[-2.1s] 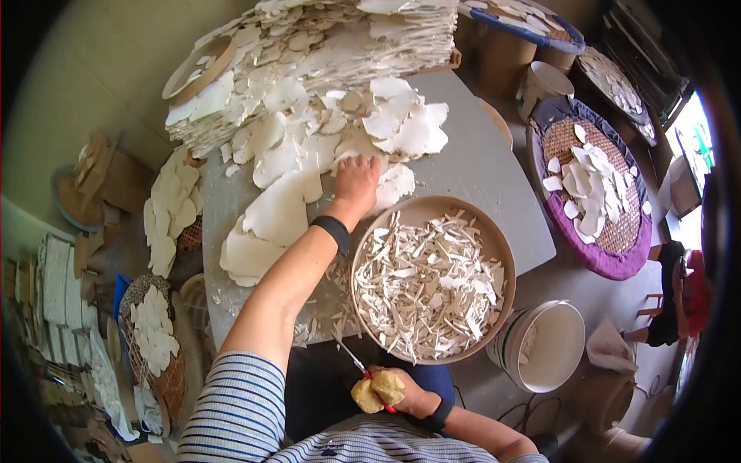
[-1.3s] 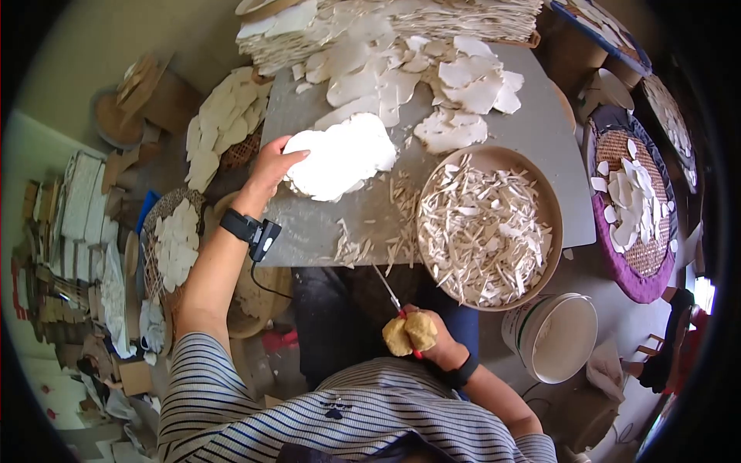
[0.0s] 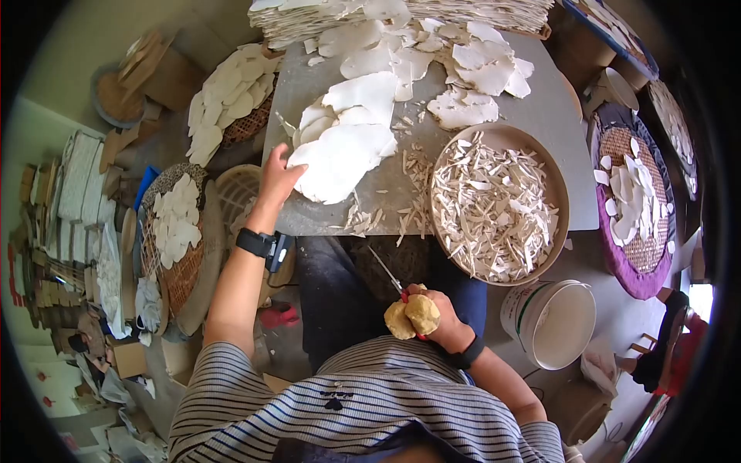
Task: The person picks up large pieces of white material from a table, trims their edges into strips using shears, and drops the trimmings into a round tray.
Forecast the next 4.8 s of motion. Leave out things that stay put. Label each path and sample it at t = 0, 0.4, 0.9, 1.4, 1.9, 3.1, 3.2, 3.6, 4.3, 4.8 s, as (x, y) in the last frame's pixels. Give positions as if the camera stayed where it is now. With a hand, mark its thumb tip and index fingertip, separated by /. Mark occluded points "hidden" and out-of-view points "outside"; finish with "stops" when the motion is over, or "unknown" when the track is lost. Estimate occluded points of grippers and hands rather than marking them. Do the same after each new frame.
red shears with yellow padded handles: (405, 299) (401, 299) (402, 294) (422, 269) (426, 267) (424, 259) (426, 261) (413, 268) (452, 274) (467, 291)
large pear-shaped white slice: (339, 161) (351, 155) (342, 149) (359, 218) (370, 236) (344, 216) (348, 213) (340, 202) (411, 190) (419, 258)
left hand: (306, 163)/(295, 151) (359, 160)/(349, 115) (345, 124)/(352, 117) (340, 208)/(342, 173) (355, 229)/(357, 192) (337, 245)/(316, 223) (334, 239)/(317, 214) (343, 217)/(341, 203) (422, 215)/(417, 195) (432, 234)/(435, 232)
right hand: (402, 315)/(406, 302) (399, 313)/(405, 299) (401, 314)/(405, 300) (408, 301)/(412, 268) (411, 296)/(407, 274) (407, 282)/(404, 266) (409, 285)/(406, 269) (408, 277)/(405, 275) (460, 275)/(449, 270) (461, 312)/(452, 297)

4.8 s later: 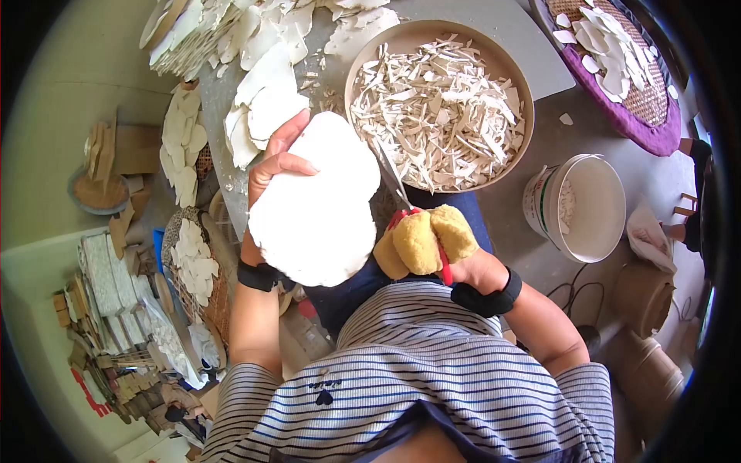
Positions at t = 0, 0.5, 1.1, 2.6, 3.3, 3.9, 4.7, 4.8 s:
red shears with yellow padded handles: (412, 214) (402, 220) (378, 221) (358, 213) (384, 213) (385, 215) (384, 194) (385, 192)
large pear-shaped white slice: (317, 204) (316, 206) (271, 163) (284, 182) (290, 194) (296, 182) (305, 189) (313, 198)
left hand: (321, 174)/(320, 171) (314, 193)/(315, 188) (287, 183)/(284, 169) (286, 203)/(270, 176) (281, 186)/(278, 181) (290, 178)/(287, 176) (307, 219)/(278, 187) (313, 226)/(285, 190)
right hand: (414, 239)/(398, 226) (395, 265)/(383, 240) (373, 244)/(371, 231) (355, 234)/(359, 232) (388, 262)/(375, 220) (391, 254)/(379, 228) (372, 227)/(365, 211) (373, 216)/(365, 204)

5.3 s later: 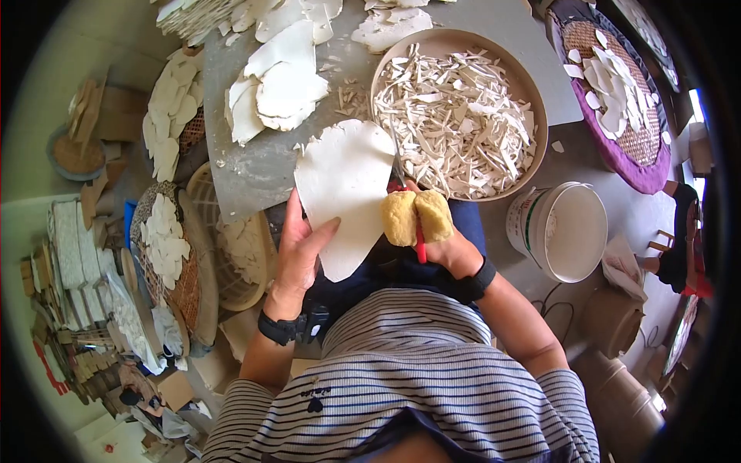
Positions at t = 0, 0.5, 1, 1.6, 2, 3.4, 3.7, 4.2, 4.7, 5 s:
red shears with yellow padded handles: (408, 192) (407, 190) (406, 198) (405, 199) (384, 208) (387, 205) (386, 207) (381, 216) stops
large pear-shaped white slice: (345, 193) (334, 181) (331, 190) (327, 190) (299, 177) (311, 189) (310, 191) (305, 185) (304, 193) (314, 203)
left hand: (339, 221)/(316, 176) (321, 215)/(296, 175) (310, 221)/(291, 177) (297, 222)/(284, 175) (291, 198)/(289, 185) (298, 207)/(299, 191) (296, 205)/(298, 190) (294, 192)/(268, 168) (295, 194)/(273, 159) (305, 206)/(289, 164)
right hand: (391, 215)/(388, 197) (399, 212)/(393, 204) (395, 233)/(392, 199) (396, 234)/(391, 198) (376, 233)/(371, 226) (378, 242)/(370, 221) (375, 238)/(369, 223) (377, 242)/(376, 233) (372, 246)/(372, 228) (371, 248)/(373, 234)

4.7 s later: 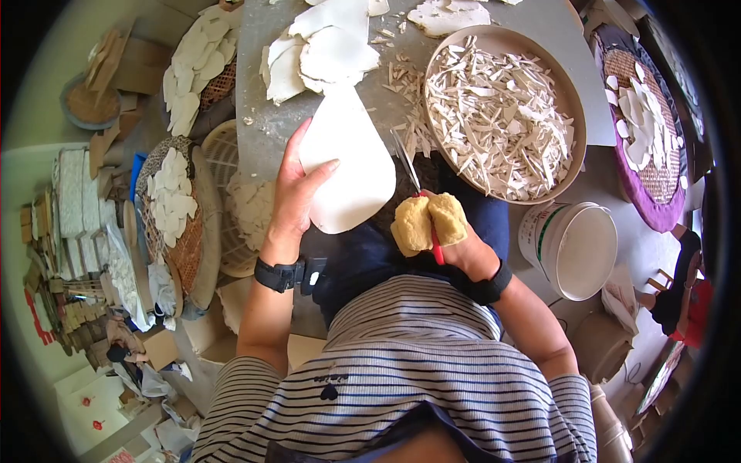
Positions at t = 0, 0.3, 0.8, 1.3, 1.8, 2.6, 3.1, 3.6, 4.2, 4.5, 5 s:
red shears with yellow padded handles: (421, 196) (419, 200) (423, 208) (411, 214) (432, 197) (431, 207) (421, 214) (425, 220) (417, 227) stops
large pear-shaped white slice: (346, 163) (356, 175) (327, 144) (314, 121) (335, 145) (336, 191) hidden hidden hidden hidden hidden
small round white slice: (337, 54) (337, 54) (337, 54) (337, 54) (337, 54) (337, 54) (337, 54) (341, 51) (329, 94) (327, 94) (318, 96)
left hand: (337, 163)/(316, 122) (347, 176)/(334, 130) (307, 158)/(317, 144) (293, 136)/(320, 134) (309, 138)/(296, 106) (322, 164)/(329, 130) (318, 65)/(304, 60) (323, 66)/(303, 42) (313, 126)/(317, 92) (323, 127)/(294, 89) (305, 117)/(276, 77)
right hand: (408, 230)/(410, 211) (408, 232)/(412, 218) (414, 250)/(410, 208) (401, 261)/(395, 214) (414, 234)/(415, 214) (428, 221)/(426, 218) (415, 238)/(415, 224) (417, 252)/(417, 232) (415, 255)/(414, 240) stops

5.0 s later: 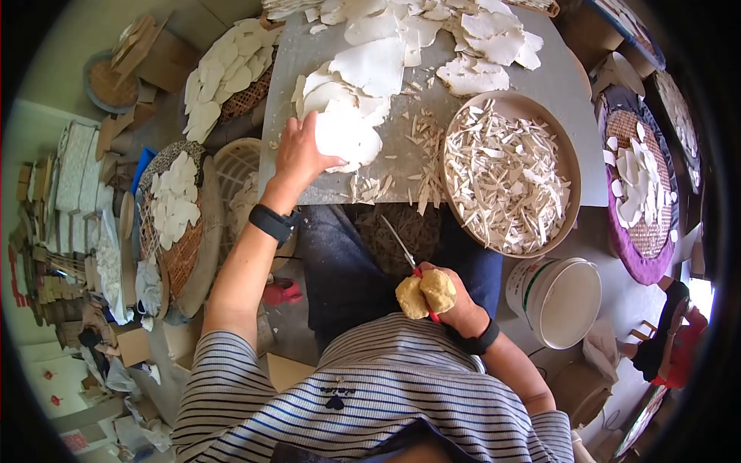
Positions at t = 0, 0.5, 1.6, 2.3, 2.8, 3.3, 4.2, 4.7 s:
red shears with yellow padded handles: (418, 273) (413, 219) (422, 220) (454, 253) (457, 249) (441, 244) (454, 252) (451, 249)
small round white slice: (346, 135) (347, 137) (345, 103) (397, 123) (399, 180) (408, 207) (408, 199) (396, 198)
left hand: (333, 154)/(313, 111) (317, 132)/(319, 128) (330, 91)/(332, 83) (388, 120)/(389, 115) (392, 167)/(386, 145) (407, 222)/(388, 187) (408, 212)/(388, 173) (395, 210)/(375, 170)
right hand: (414, 296)/(414, 282) (398, 252)/(397, 233) (405, 241)/(404, 214) (439, 276)/(439, 263) (449, 275)/(444, 252) (423, 270)/(423, 250) (448, 261)/(445, 259) (436, 273)/(434, 261)

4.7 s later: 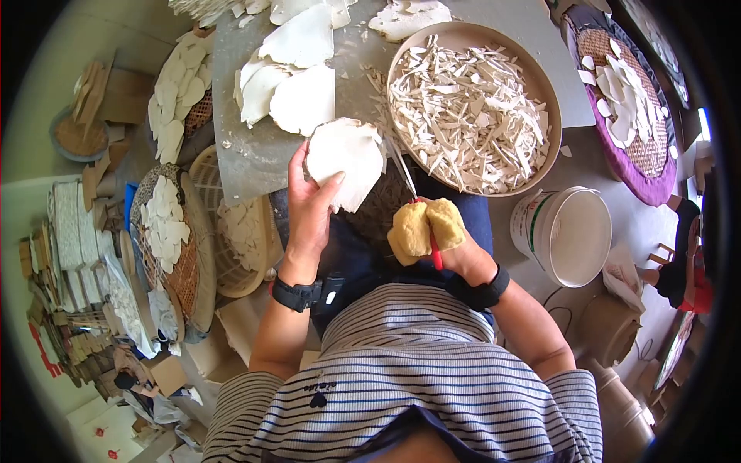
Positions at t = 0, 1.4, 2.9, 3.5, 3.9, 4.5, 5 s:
red shears with yellow padded handles: (418, 203) (391, 202) (388, 205) (390, 204) (392, 206) (393, 208) (400, 209)
small round white slice: (345, 162) (334, 175) (323, 175) (329, 171) (334, 170) (339, 178) (348, 186)
left hand: (341, 175)/(314, 140) (321, 189)/(298, 161) (314, 181)/(287, 164) (328, 177)/(296, 157) (329, 177)/(310, 151) (335, 182)/(323, 150) (344, 188)/(336, 154)
right hand: (407, 232)/(402, 219) (383, 236)/(376, 219) (380, 239)/(373, 216) (382, 238)/(376, 217) (383, 239)/(376, 221) (385, 243)/(376, 226) (387, 245)/(382, 228)

